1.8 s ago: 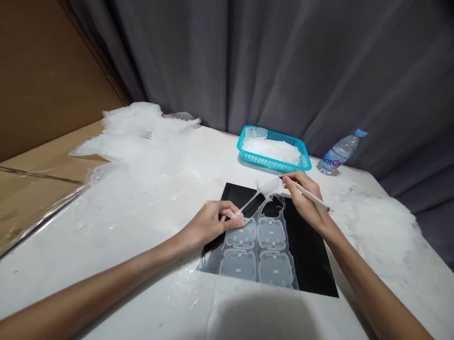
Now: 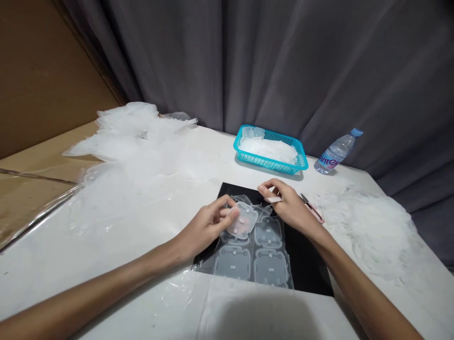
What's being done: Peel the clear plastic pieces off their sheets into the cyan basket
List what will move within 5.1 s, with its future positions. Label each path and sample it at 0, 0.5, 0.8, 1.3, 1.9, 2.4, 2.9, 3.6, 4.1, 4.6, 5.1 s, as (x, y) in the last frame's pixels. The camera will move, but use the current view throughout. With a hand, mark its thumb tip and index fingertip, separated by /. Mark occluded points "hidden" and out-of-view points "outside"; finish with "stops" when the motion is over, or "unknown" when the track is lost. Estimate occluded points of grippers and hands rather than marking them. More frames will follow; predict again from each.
white craft knife: (274, 199) (262, 212) (254, 220) (283, 203) (279, 213) (279, 211) (288, 203) hidden hidden (323, 238) (311, 258)
clear plastic piece: (243, 220) (242, 225) (246, 236) (241, 219) (245, 218) (248, 216) (258, 206) (290, 145) hidden hidden hidden
left hand: (242, 209)/(236, 216) (251, 220)/(243, 225) (242, 237)/(251, 245) (248, 214)/(242, 219) (250, 208)/(255, 209) (247, 204)/(258, 207) (252, 224)/(258, 206) (247, 244)/(261, 223) (247, 240)/(259, 211) (273, 249)/(273, 219) (274, 254)/(278, 228)
right hand: (259, 188)/(259, 195) (252, 212)/(255, 219) (250, 206)/(251, 214) (265, 190)/(260, 193) (256, 205)/(257, 211) (258, 202)/(259, 207) (270, 196)/(268, 202) (297, 138)/(298, 141) (324, 143)/(307, 157) (288, 229)/(289, 228) (284, 247)/(279, 248)

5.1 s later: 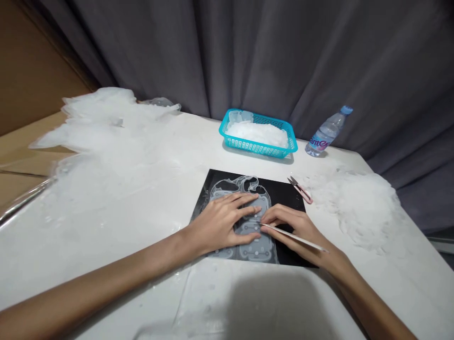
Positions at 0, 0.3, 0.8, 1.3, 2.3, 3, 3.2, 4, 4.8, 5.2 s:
white craft knife: (293, 236) (295, 237) (293, 244) (292, 244) (308, 234) (266, 216) (267, 200) (290, 217) stops
clear plastic piece: (255, 209) (255, 209) (255, 209) (255, 209) (252, 204) (244, 225) (251, 232) (251, 210) stops
left hand: (259, 236)/(264, 211) (260, 236)/(261, 214) (261, 237)/(258, 212) (260, 238)/(257, 211) (240, 187)/(248, 204) (253, 214)/(245, 211) (252, 227)/(252, 232) (249, 194)/(254, 202) (226, 172)/(254, 195) (228, 174)/(254, 196)
right hand: (267, 227)/(263, 229) (266, 229)/(264, 232) (266, 229)/(261, 232) (266, 231)/(261, 231) (268, 219)/(256, 212) (249, 203)/(252, 210) (269, 186)/(267, 192) (265, 201)/(263, 204) (268, 201)/(266, 200) (268, 200)/(267, 200)

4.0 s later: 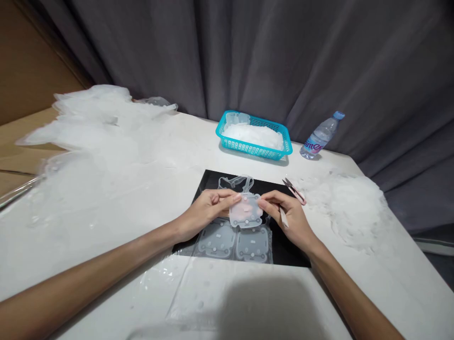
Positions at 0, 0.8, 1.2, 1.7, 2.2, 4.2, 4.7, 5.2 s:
white craft knife: (284, 218) (287, 216) (285, 216) (286, 216) hidden (290, 200) (288, 201) (298, 205)
clear plastic piece: (245, 211) (247, 209) (248, 209) (248, 209) (258, 184) hidden hidden hidden
left hand: (244, 196)/(248, 204) (222, 174)/(249, 196) (223, 175)/(249, 197) (224, 175)/(249, 197) (233, 184)/(241, 195) unknown
right hand: (259, 202)/(258, 205) (263, 203)/(261, 202) (263, 201)/(261, 202) (263, 201)/(261, 201) (273, 179)/(273, 182) (293, 178)/(284, 182) (289, 180)/(281, 183) (297, 186)/(274, 189)

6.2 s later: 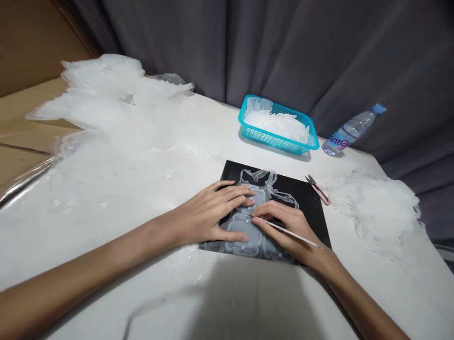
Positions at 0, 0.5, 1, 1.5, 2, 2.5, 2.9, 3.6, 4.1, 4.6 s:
white craft knife: (287, 231) (293, 254) (286, 247) (283, 249) (336, 187) (340, 229) (266, 217) (280, 193) (296, 228) (291, 215)
clear plastic piece: (252, 199) (252, 199) (252, 199) (249, 194) (286, 173) (246, 224) (245, 226) (246, 223) (255, 208) (259, 207)
clear molded plastic sheet: (262, 226) (262, 226) (262, 226) (262, 224) (262, 225) (262, 238) stops
left hand: (249, 242)/(255, 206) (250, 243)/(255, 206) (249, 240)/(257, 204) (251, 211)/(231, 210) (250, 209)/(229, 215) (256, 206)/(251, 203) (255, 209)/(247, 201) (251, 210)/(250, 207) (257, 194)/(267, 201) (237, 174)/(270, 196)
right hand: (257, 222)/(252, 222) (261, 222)/(253, 223) (256, 223)/(250, 222) (255, 220)/(247, 207) (310, 166)/(302, 170) (292, 199)/(272, 216) (247, 205)/(246, 201) (273, 178)/(271, 173) (271, 203)/(268, 203) (289, 193)/(286, 196)

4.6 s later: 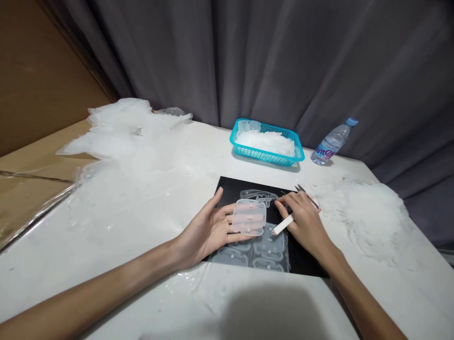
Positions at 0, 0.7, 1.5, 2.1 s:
white craft knife: (282, 225) (284, 205) (293, 204) (294, 206)
right hand: (279, 203)/(277, 206) (285, 192)/(283, 196) (294, 187)/(289, 187) (294, 187)/(289, 189)

